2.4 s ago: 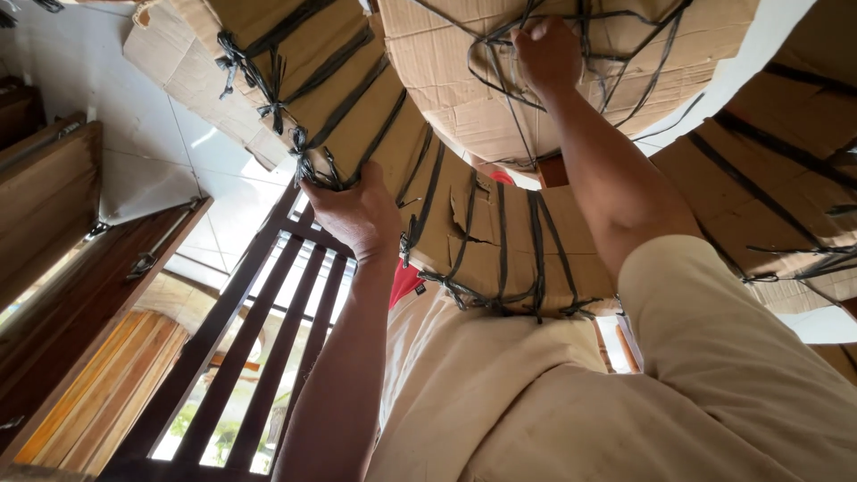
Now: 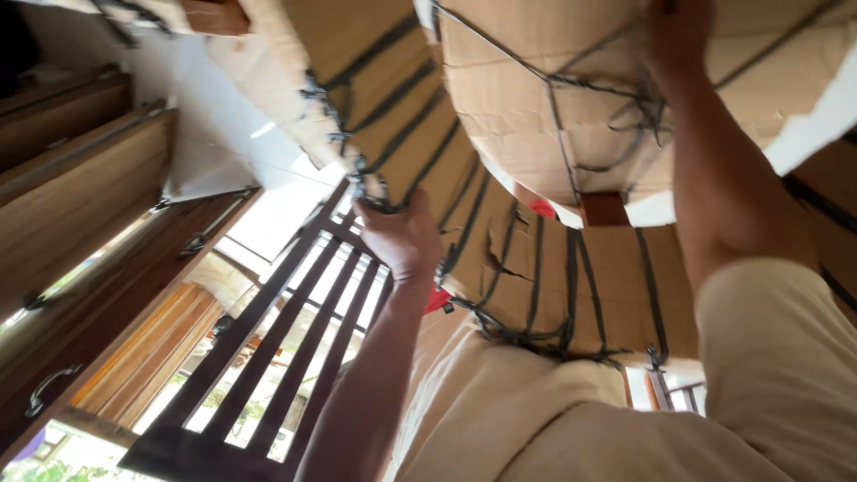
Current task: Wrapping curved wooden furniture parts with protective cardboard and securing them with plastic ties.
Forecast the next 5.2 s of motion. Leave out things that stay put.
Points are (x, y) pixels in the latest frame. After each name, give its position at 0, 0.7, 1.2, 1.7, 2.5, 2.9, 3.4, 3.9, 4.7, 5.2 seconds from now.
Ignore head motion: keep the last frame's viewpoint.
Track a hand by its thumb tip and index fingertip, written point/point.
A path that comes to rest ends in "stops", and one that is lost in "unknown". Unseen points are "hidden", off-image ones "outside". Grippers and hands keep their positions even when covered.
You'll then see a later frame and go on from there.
bunch of black plastic ties: hidden (686, 77) (671, 201) (673, 239) (651, 214) (571, 123) outside outside outside outside
left hand: (418, 191)/(387, 183) (413, 200)/(389, 189) (406, 208)/(381, 171) (326, 182)/(329, 175) (305, 203)/(306, 202) (156, 126)/(176, 120) outside (64, 104)/(97, 105) outside outside

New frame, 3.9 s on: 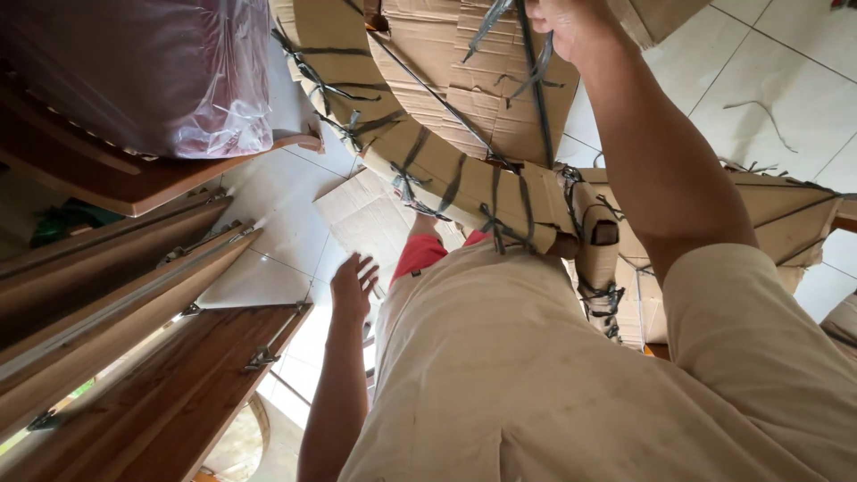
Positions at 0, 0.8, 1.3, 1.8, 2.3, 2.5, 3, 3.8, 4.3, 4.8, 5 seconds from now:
bunch of black plastic ties: (522, 27) (483, 56) stops
black plastic tie: hidden hidden hidden outside (541, 34) (511, 87) (474, 121) (461, 121) (425, 171) (406, 185) (407, 192)
left hand: (356, 255)/(358, 254) (334, 74)/(282, 39) (329, 74)/(277, 34) (331, 76)/(277, 35) (313, 79)/(257, 57) (331, 152)/(341, 147) (404, 209)/(409, 210) (376, 244)/(382, 250) (423, 188)/(417, 162) (402, 199)/(390, 176) (397, 207)/(398, 204)
right hand: outside (554, 138)/(554, 131) (544, 8)/outside (549, 14)/(550, 20) (524, 56)/(531, 62) (491, 111)/(494, 109) (455, 142)/(461, 146) (506, 55)/(503, 84) (445, 170)/(438, 161) (427, 176)/(416, 170) (423, 186)/(422, 184)

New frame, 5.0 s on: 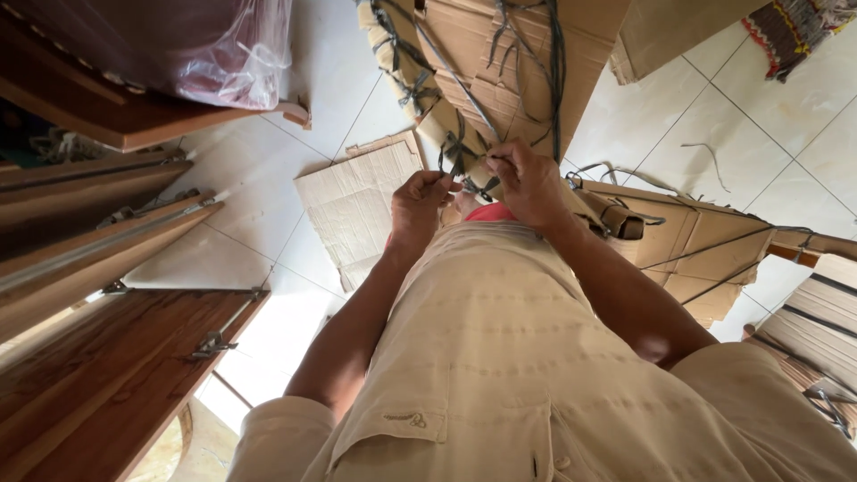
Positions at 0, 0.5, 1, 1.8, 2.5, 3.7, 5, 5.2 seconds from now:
black plastic tie: (466, 163) (473, 173) (474, 158) (459, 155) (467, 166) (484, 155) (473, 148) (469, 150)
left hand: (448, 179)/(447, 176) (473, 179)/(473, 167) (480, 164)/(486, 169) (453, 164)/(444, 157) (461, 186)/(459, 186) (486, 169)/(490, 161) (476, 168)/(466, 139) (472, 166)/(462, 138)
right hand: (491, 158)/(490, 155) (478, 186)/(473, 184) (478, 156)/(476, 160) (477, 182)/(476, 184) (482, 155)/(497, 151) (498, 142)/(484, 137) (478, 151)/(475, 150) (480, 159)/(477, 157)

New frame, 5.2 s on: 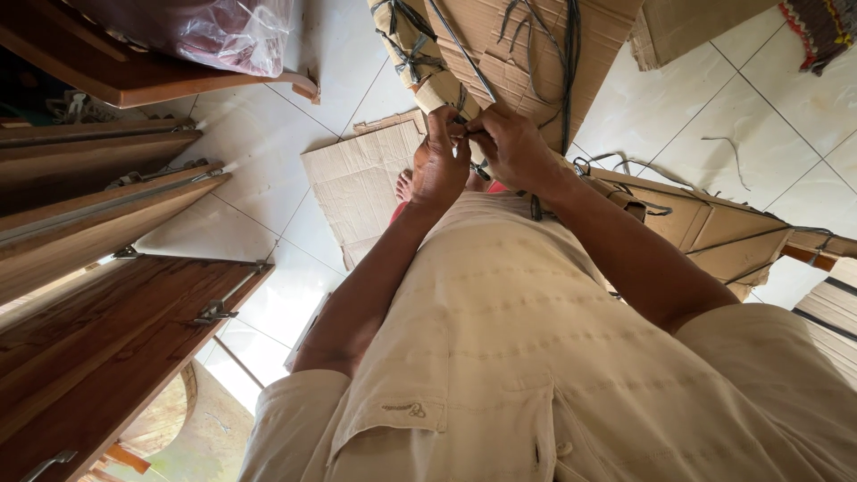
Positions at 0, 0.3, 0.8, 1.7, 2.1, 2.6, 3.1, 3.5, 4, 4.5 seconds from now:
black plastic tie: (463, 126) (464, 126) (468, 124) (441, 113) stops
black plastic tie: hidden hidden hidden hidden hidden hidden (539, 131) outside (423, 48) (376, 97)
left hand: (464, 142)/(454, 112) (462, 140)/(458, 118) (469, 138)/(464, 138) (415, 134)/(401, 122) (406, 43)/(360, 17) (403, 5)/outside (393, 11)/outside (403, 4)/outside (394, 92)/(404, 128) (349, 86)/(362, 114)
right hand: (471, 134)/(468, 132) (475, 138)/(472, 134) (476, 131)/(476, 136) (568, 114)/(566, 102) (583, 138)/(570, 134) (557, 145)/(555, 145) (539, 141)/(539, 140) (561, 22)/outside (414, 113)/(396, 80) (392, 110)/(389, 111)

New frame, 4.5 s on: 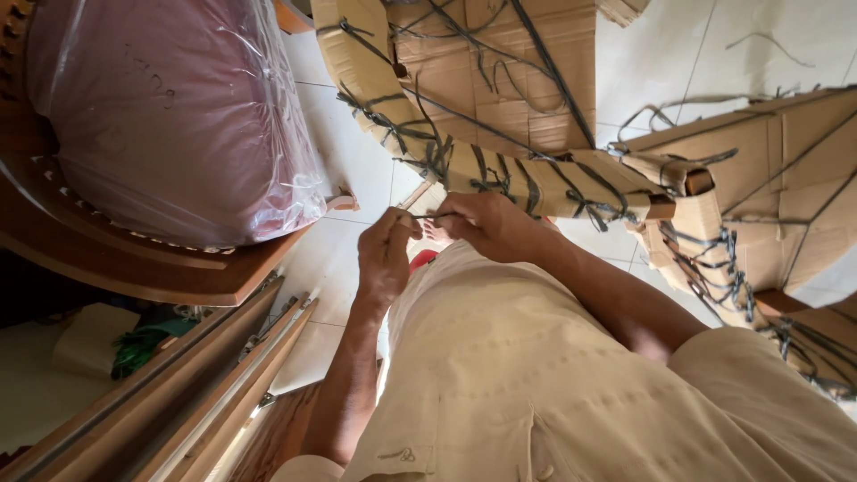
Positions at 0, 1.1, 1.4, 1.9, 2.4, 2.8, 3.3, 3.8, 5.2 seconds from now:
black plastic tie: (426, 217) (479, 87) (443, 128) (429, 93) (396, 101) (385, 96) (386, 104) (375, 116) (387, 105)
left hand: (401, 220)/(419, 234) (386, 197)/(381, 177) (392, 197)/(387, 188) (354, 157)/(360, 154) (356, 116)/(365, 114) (383, 105)/(388, 100) (382, 114)/(389, 114) (370, 115)/(368, 110) (387, 113)/(387, 112)
right hand: (443, 222)/(440, 223) (510, 73)/(507, 85) (447, 110)/(443, 116) (457, 73)/(467, 91) (431, 106)/(439, 107) (389, 108)/(393, 107) (388, 103)/(395, 102) (386, 118)/(389, 118) (382, 88)/(386, 99)

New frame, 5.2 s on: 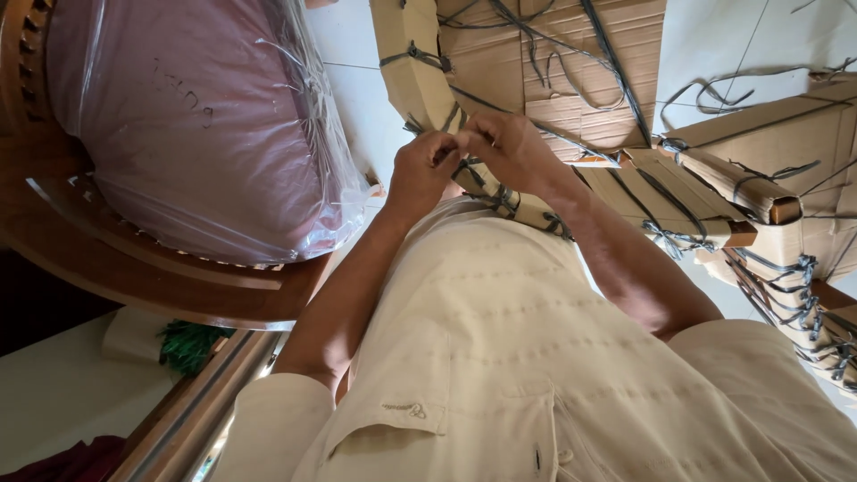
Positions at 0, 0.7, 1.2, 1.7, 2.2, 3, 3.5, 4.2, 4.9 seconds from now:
black plastic tie: (462, 145) (447, 134) (445, 126) (446, 126) (443, 128) (439, 128) (444, 130) (455, 127) (455, 127)
left hand: (460, 151)/(459, 148) (444, 138)/(439, 131) (444, 144)/(429, 120) (444, 152)/(434, 119) (437, 145)/(433, 120) (439, 139)/(436, 137) (428, 147)/(427, 146) (419, 52)/(372, 21) (420, 31)/outside
right hand: (461, 132)/(462, 139) (460, 142)/(457, 137) (452, 135)/(452, 131) (451, 137)/(446, 135) (448, 145)/(449, 144) (447, 135)/(446, 136) (455, 118)/(458, 123) (551, 128)/(549, 122) (575, 127)/(577, 108)

